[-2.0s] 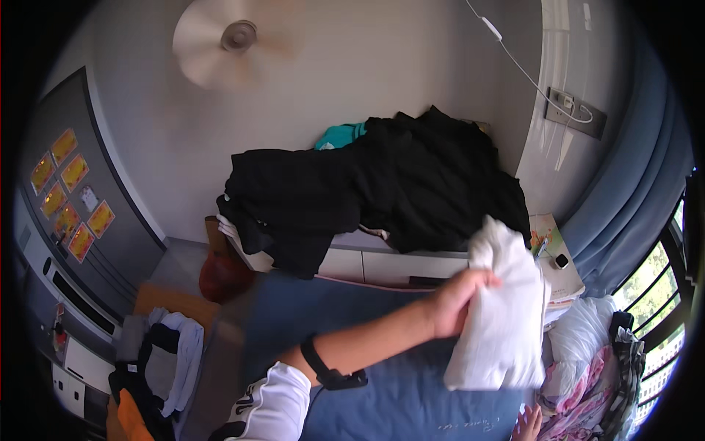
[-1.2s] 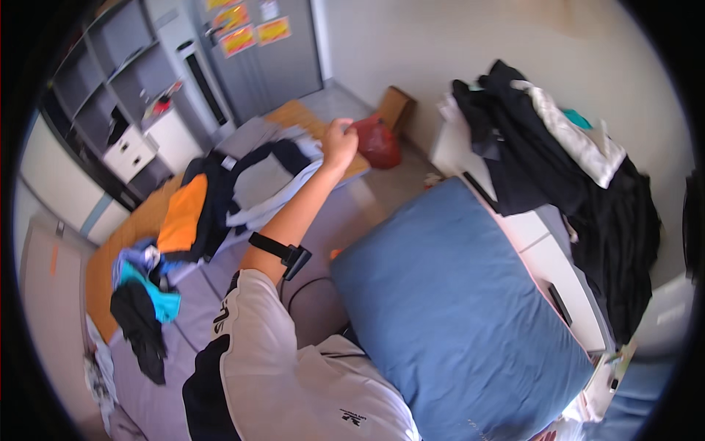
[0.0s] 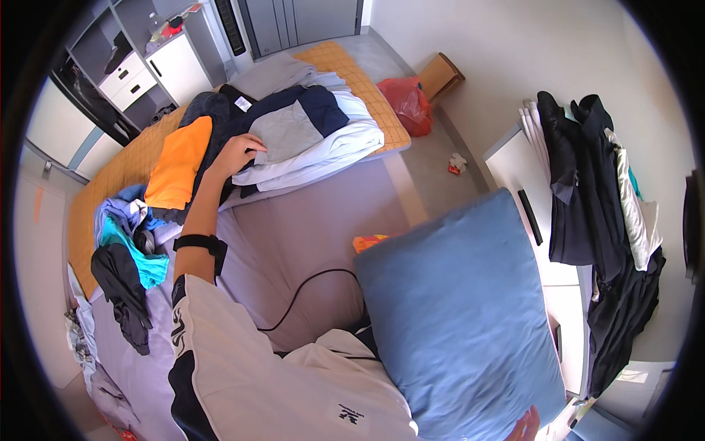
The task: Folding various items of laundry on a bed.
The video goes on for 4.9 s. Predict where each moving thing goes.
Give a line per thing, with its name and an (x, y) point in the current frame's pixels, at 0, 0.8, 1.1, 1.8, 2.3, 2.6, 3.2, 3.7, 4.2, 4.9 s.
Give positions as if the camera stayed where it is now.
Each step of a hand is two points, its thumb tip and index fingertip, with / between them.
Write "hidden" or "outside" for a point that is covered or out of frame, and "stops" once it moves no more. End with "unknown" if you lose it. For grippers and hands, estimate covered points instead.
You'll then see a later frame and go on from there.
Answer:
gray and navy T-shirt: (286, 130) (494, 274) (531, 317) (421, 224) (542, 308) outside (475, 372) (490, 364) (488, 358) (455, 356)
left hand: (255, 155)/(264, 147) (619, 153)/(618, 127) (613, 255)/(659, 236) (453, 107)/(650, 159) (375, 64)/(385, 44) unknown
right hand: (529, 417)/(532, 410) (504, 332)/(577, 273) (509, 303)/(567, 253) (459, 287)/(460, 265) unknown

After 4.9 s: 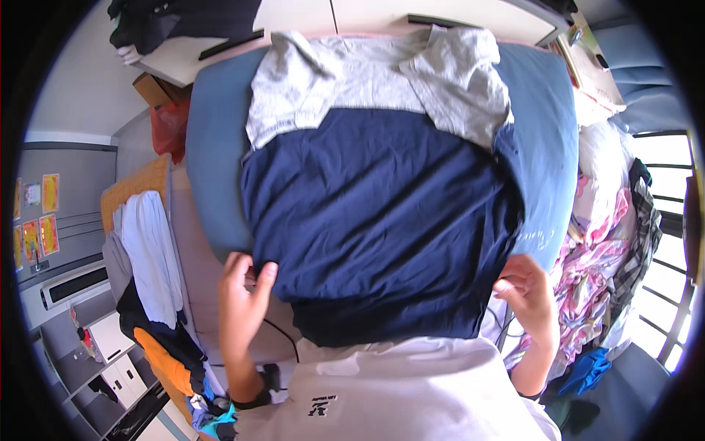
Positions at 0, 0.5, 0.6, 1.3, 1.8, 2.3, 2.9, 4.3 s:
gray and navy T-shirt: (380, 187) (383, 238) (387, 259) (390, 281) (396, 132) (396, 124) (407, 123) (495, 147)
left hand: (273, 267)/(259, 265) (260, 338)/(243, 296) (265, 376)/(230, 312) (144, 295)/(118, 250) (194, 174)/(189, 159) (262, 40)/(258, 43) (279, 178)/(249, 142) outside
right hand: (492, 286)/(505, 267) (558, 314)/(575, 271) (565, 362)/(579, 304) (632, 275)/(619, 234) (565, 151)/(578, 132) (488, 32)/(499, 39) (531, 58)/(536, 49) (539, 234)/(541, 198)

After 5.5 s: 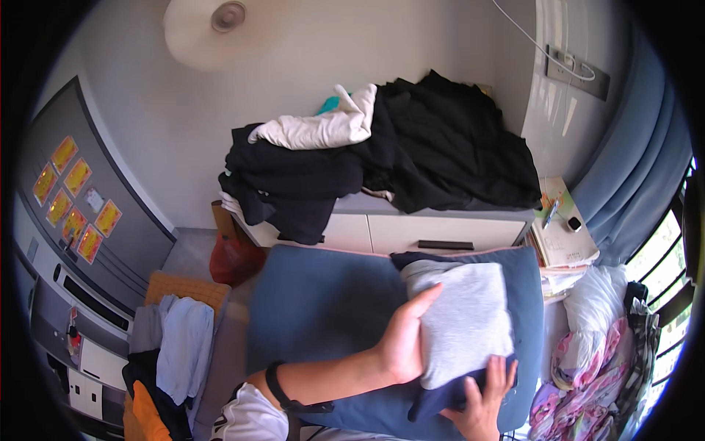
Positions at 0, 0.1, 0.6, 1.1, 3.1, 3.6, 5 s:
gray and navy T-shirt: (457, 325) (481, 292) (323, 97) (273, 135) stops
pale blue pants with navy waistband: (185, 347) (185, 347) (185, 347) (185, 347) (205, 304) (409, 367) (398, 375)
left hand: (441, 287)/(474, 286) (461, 243)/(497, 243) (282, 93)/(296, 95) (202, 304)/(201, 294) (183, 362)/(173, 355) (296, 346)/(289, 324) (203, 315)/(201, 314)
right hand: (444, 402)/(473, 374) (449, 387)/(501, 366) (478, 365)/(517, 342) (476, 345)/(498, 328) (221, 268)/(226, 279) (564, 299)/(553, 300) (556, 298)/(552, 297)

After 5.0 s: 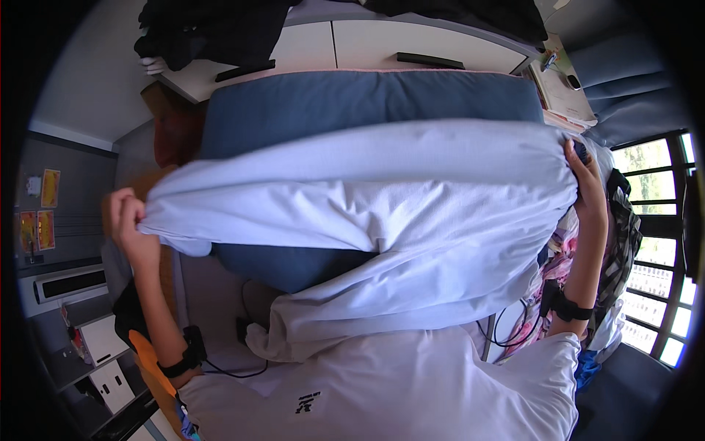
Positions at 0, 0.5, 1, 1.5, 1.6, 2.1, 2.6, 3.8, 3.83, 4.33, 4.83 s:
pale blue pants with navy waistband: (386, 215) (403, 200) (403, 210) (376, 193) (383, 193) (383, 189) (359, 225) (479, 189) (486, 191) (481, 177) (450, 184)
left hand: (149, 207)/(144, 207) (189, 217)/(182, 208) (243, 317)/(238, 319) (136, 233)/(135, 240) (157, 217)/(154, 220) (232, 135)/(225, 118) (146, 258)/(142, 259) (325, 173)/(320, 133) (341, 179)/(339, 134) (279, 151)/(294, 123) (346, 158)/(317, 134)
right hand: (566, 146)/(557, 145) (554, 134)/(546, 133) (545, 209)/(548, 190) (543, 207)/(545, 193) (547, 212)/(549, 199) (532, 122)/(537, 106) (578, 224)/(577, 213) (650, 217)/(648, 208) (661, 230)/(660, 218) (532, 88)/(492, 62) (556, 194)/(545, 193)

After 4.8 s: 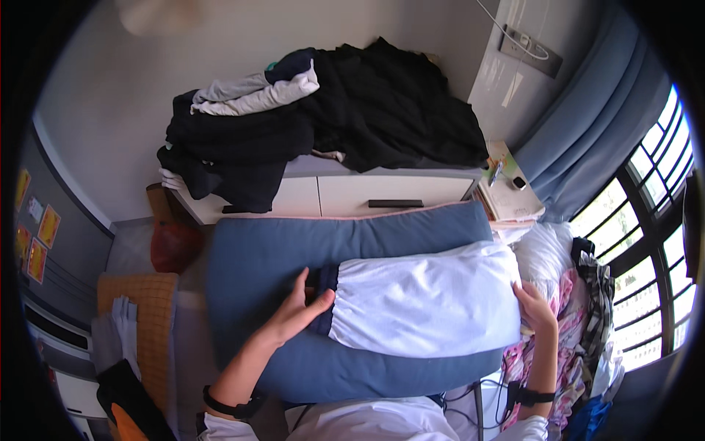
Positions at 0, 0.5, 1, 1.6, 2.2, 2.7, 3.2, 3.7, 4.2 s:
pale blue pants with navy waistband: (419, 303) (418, 241) (417, 97) stops
orange T-shirt: (127, 422) (127, 422) (127, 422) (127, 422) outside (102, 430) (152, 350) (343, 277) (248, 301)
left hand: (330, 293)/(305, 271) (332, 225)/(317, 198) (202, 220)/(194, 209) outside outside unknown
right hand: (513, 285)/(505, 288) (526, 223)/(527, 202) (519, 218)/(515, 212) (422, 297)/(412, 293) (405, 313)/(396, 303) (409, 309)/(402, 300) outside/(161, 322) (387, 172)/(349, 175) (354, 348)/(340, 322)

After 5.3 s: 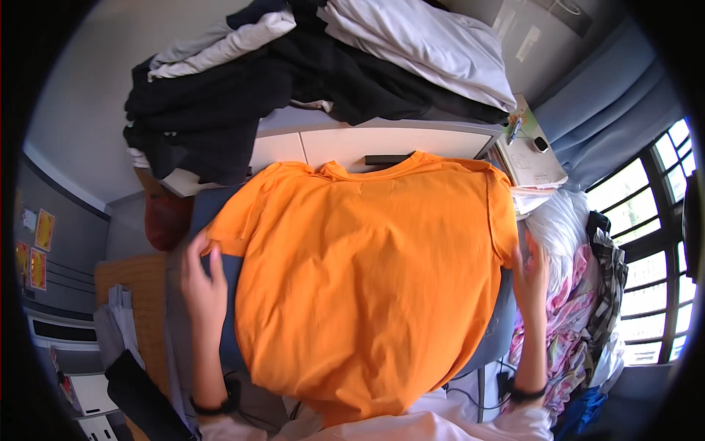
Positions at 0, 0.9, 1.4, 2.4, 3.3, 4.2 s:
orange T-shirt: (366, 276) (357, 289) (357, 301) (364, 380) (376, 307) (376, 307)
left hand: (211, 251)/(204, 237) (258, 222)/(260, 205) (263, 391)/(258, 378) outside (208, 319)/(222, 314) (377, 284)/(367, 259)
right hand: (518, 251)/(529, 237) (504, 247)/(502, 220) (420, 382)/(420, 374) (541, 438)/(538, 440) (478, 362)/(496, 337) (544, 312)/(540, 297)

